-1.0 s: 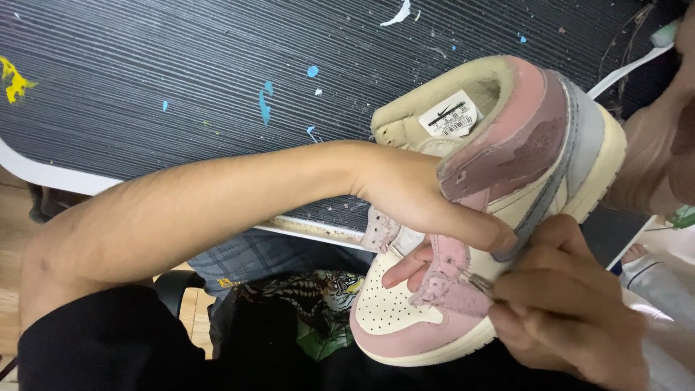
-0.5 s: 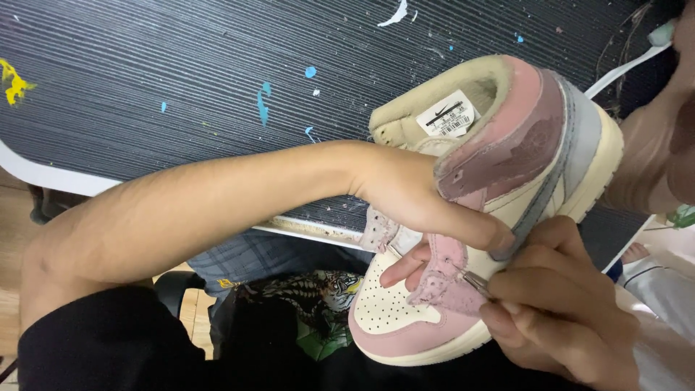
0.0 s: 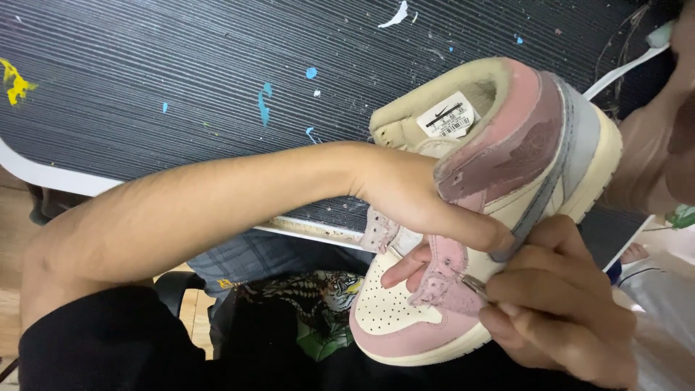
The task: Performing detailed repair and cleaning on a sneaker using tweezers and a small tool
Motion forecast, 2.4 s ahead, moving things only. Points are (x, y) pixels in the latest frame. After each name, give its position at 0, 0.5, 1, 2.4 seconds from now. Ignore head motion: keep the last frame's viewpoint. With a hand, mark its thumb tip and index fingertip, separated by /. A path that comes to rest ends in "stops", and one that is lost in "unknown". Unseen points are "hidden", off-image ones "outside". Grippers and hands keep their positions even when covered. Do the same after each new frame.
left hand: (509, 246)/(459, 275) (507, 245)/(472, 261) (510, 249)/(462, 276) (508, 253)/(467, 281)
right hand: (480, 305)/(538, 328) (479, 310)/(539, 333) (483, 306)/(534, 326) (489, 311)/(552, 337)

